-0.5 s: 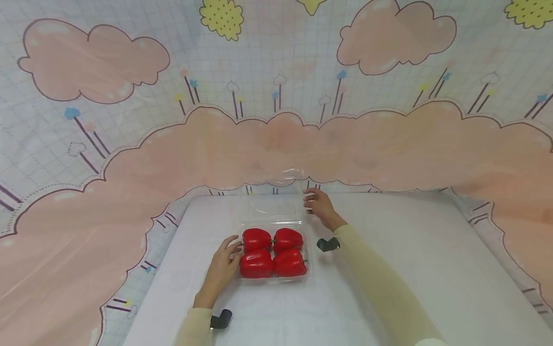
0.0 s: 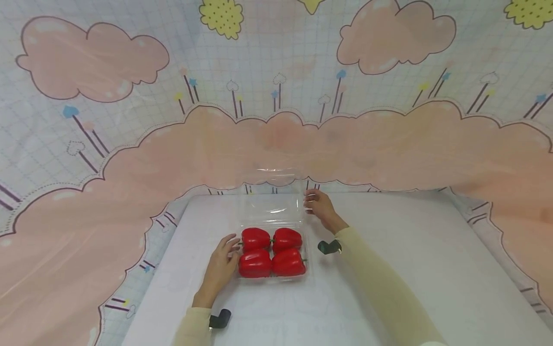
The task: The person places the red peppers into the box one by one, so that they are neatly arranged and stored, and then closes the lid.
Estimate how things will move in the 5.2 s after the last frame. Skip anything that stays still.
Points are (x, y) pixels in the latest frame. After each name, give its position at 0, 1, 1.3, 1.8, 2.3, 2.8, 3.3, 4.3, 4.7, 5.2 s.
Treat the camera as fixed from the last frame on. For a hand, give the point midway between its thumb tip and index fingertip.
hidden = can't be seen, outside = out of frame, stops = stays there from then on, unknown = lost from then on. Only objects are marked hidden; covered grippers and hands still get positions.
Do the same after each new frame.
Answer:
clear plastic clamshell box: (272, 234) (272, 234) (272, 234) (271, 236) (271, 237) (271, 239) (270, 241) (271, 243) stops
left hand: (234, 244) (218, 220) (219, 212) (220, 206) (221, 199) (223, 199) (222, 203) (221, 211) (221, 215) (222, 220)
right hand: (299, 199) (299, 203) (299, 205) (300, 208) (300, 211) (300, 214) (300, 216) (301, 211) (301, 215) (301, 218)

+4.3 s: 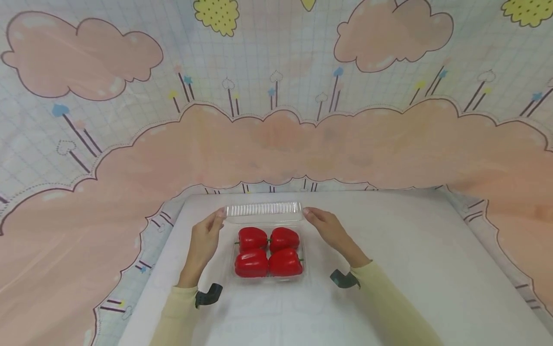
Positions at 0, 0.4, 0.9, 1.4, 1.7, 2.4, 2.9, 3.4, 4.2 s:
left hand: (217, 211) (218, 215) (219, 221) (224, 226) (227, 232) (232, 242) (233, 247) (230, 249) (230, 250)
right hand: (298, 211) (298, 214) (298, 218) (300, 223) (299, 227) (297, 237) (298, 241) (299, 241) (303, 241)

